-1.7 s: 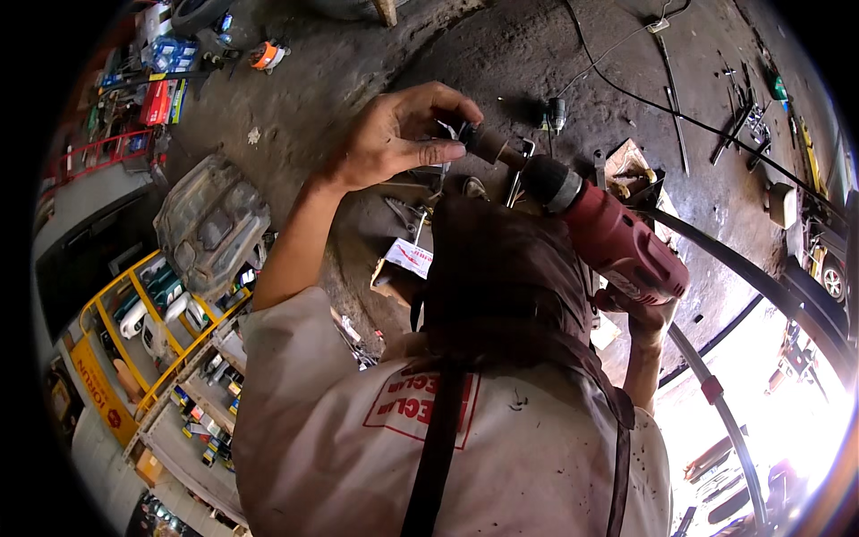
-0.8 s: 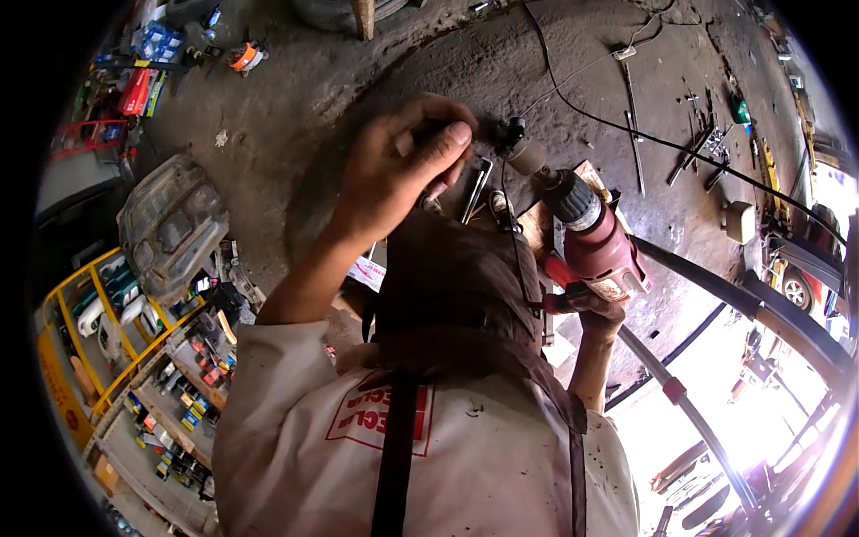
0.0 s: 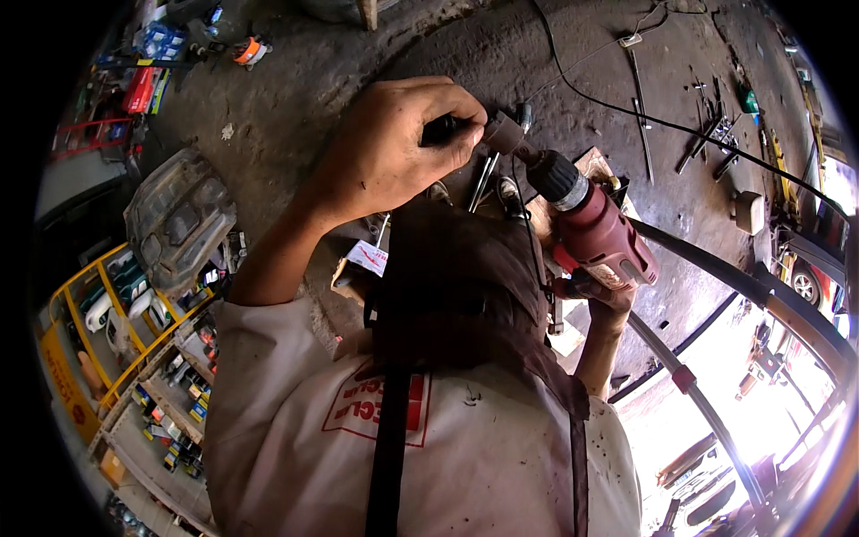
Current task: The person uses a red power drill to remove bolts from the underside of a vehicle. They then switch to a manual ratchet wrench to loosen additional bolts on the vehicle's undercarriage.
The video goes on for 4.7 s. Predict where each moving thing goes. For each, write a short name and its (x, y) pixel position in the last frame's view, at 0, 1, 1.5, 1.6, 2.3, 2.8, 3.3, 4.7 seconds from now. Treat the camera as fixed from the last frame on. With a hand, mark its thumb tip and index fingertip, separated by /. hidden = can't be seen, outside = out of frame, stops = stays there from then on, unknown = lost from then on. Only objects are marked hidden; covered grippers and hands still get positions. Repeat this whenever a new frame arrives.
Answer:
red power drill: (595, 228) (600, 237) (595, 218) (596, 217) (622, 227) (621, 218) (612, 216) (424, 197)
left hand: (481, 132)/(477, 120) (479, 119)/(475, 104) (466, 111)/(461, 106) (462, 110)/(457, 104) (544, 144)/(560, 75) (571, 153)/(575, 97) (556, 100)/(542, 99) (412, 188)/(437, 153)
right hand: (588, 291)/(607, 241) (597, 283)/(610, 254) (595, 272)/(615, 240) (596, 271)/(618, 238) (598, 263)/(600, 221) (604, 253)/(605, 214) (599, 257)/(602, 219) (432, 231)/(442, 178)

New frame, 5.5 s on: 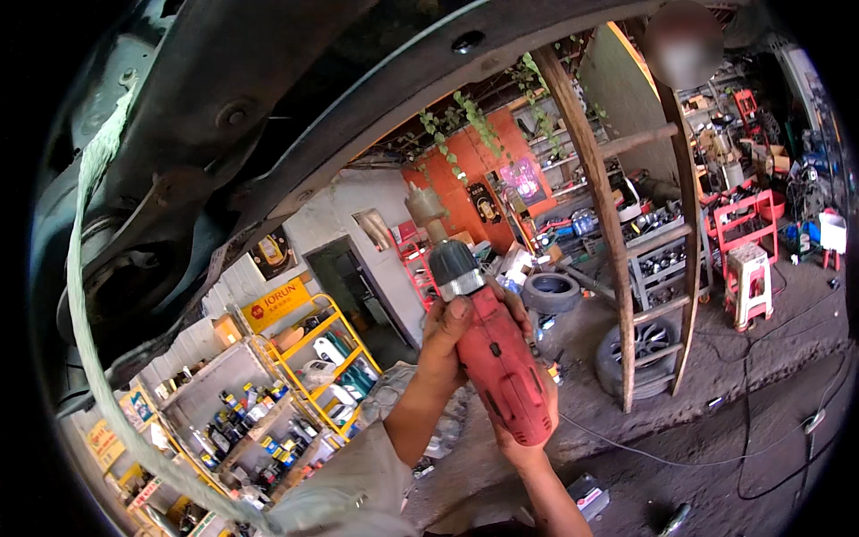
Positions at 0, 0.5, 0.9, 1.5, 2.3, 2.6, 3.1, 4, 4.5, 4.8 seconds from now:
red power drill: (491, 346) (510, 292) (515, 259) (496, 256) (494, 249) (475, 235) (494, 244) stops
left hand: (448, 304)/(501, 291) (514, 277)/(490, 234) (528, 224)/(513, 207) (502, 213)/(498, 206) (491, 196)/(497, 196) (472, 175)/(500, 177) (506, 193)/(503, 190) (508, 182)/(502, 185) (495, 174)/(496, 187) (498, 169)/(498, 180)
right hand: (481, 404)/(534, 366) (491, 360)/(525, 331) (489, 365)/(499, 334) (463, 366)/(474, 339) (467, 353)/(484, 322) (472, 332)/(506, 293) (469, 341)/(478, 311) (470, 335)/(479, 304) (457, 337)/(477, 300) (463, 334)/(478, 301)

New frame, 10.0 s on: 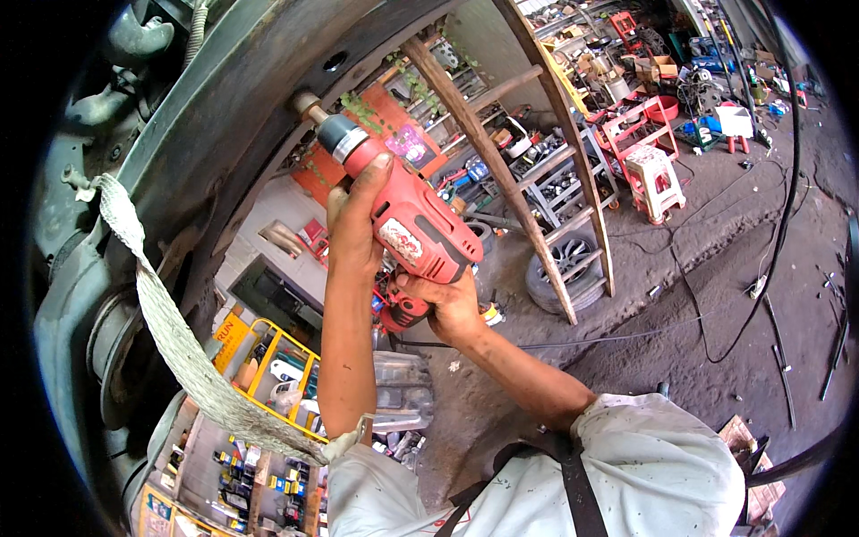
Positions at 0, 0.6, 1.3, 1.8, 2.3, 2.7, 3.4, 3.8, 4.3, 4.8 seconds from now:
red power drill: (403, 204) (399, 211) (397, 206) (416, 219) (481, 244) (511, 265) (595, 373) (589, 386) (568, 377) (563, 377)
left hand: (380, 161)/(387, 157) (374, 165)/(386, 161) (365, 154)/(376, 157) (390, 173)/(398, 168) (482, 225)/(479, 208) (509, 253)/(512, 242) (522, 302)/(523, 288) (502, 323)/(507, 315) (476, 330)/(483, 324) (478, 340)/(489, 339)
right hand: (400, 280)/(405, 249) (394, 288)/(399, 251) (391, 281)/(395, 247) (416, 291)/(417, 264) (489, 311)/(488, 281) (521, 324)/(527, 287) (601, 404)/(604, 385) (588, 416)/(598, 395) (578, 393)/(598, 378) (570, 402)/(584, 374)

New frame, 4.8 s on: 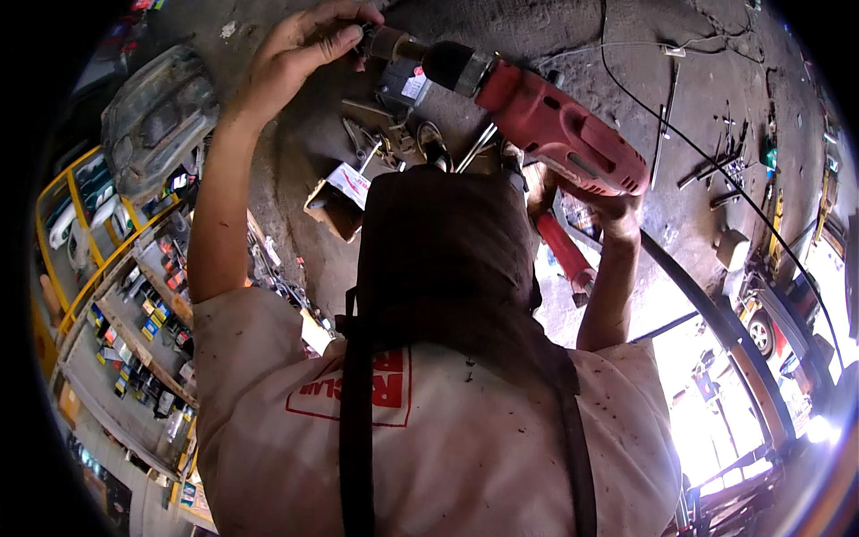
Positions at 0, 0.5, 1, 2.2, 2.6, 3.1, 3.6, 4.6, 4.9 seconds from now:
red power drill: (540, 118) (518, 140) (520, 148) (520, 142) (510, 123) (506, 99) (518, 114) (478, 123) (478, 109)
left hand: (343, 24)/(368, 14) (327, 59)/(340, 78) (451, 391)/(492, 361) (584, 377)/(607, 359) (598, 323)/(612, 309) (588, 323)/(613, 310) (488, 71)/(503, 96) (482, 82)/(481, 94) (477, 61)/(482, 80)
right hand: (562, 186)/(586, 137) (572, 197)/(589, 146) (540, 202)/(552, 170) (529, 185)/(539, 168) (519, 166)/(527, 149) (513, 138)/(522, 128) (532, 157)/(543, 137) (384, 245)/(368, 223) (473, 171)/(472, 143)

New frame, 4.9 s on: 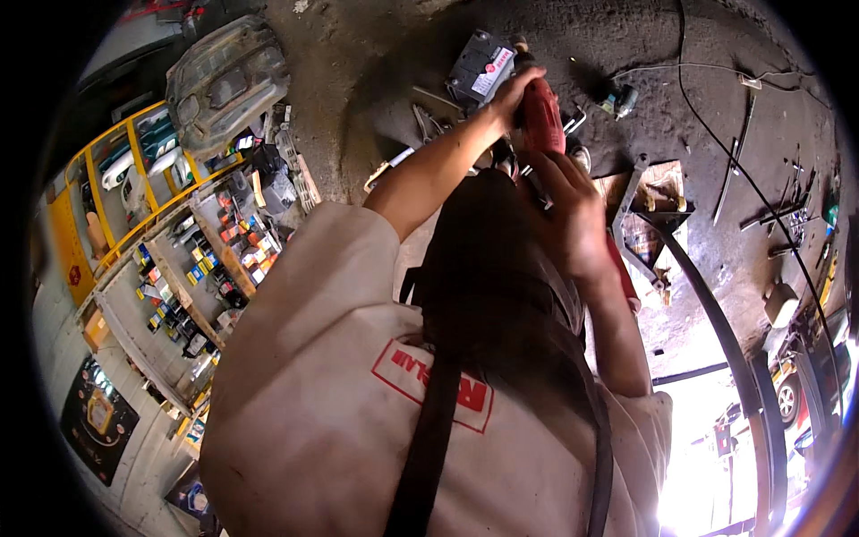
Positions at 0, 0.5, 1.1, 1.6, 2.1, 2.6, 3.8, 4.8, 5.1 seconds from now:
red power drill: (541, 118) (552, 126) (553, 148) (583, 185) (614, 225) (607, 202) (628, 205) (616, 202) (617, 202)
left hand: (544, 68)/(549, 89) (557, 79)/(562, 100) (543, 95)/(552, 111) (589, 135)/(588, 137) (651, 230)/(638, 201) (640, 170)/(617, 168) (666, 209)/(645, 162) (625, 168)/(604, 104) (618, 156)/(614, 133)
right hand: (516, 187)/(519, 158) (564, 162)/(574, 137) (543, 196)/(567, 172) (578, 216)/(587, 183) (582, 237)/(587, 194) (569, 247)/(573, 206) (582, 236)/(593, 191) (593, 238)/(596, 190) (593, 239)/(595, 193)

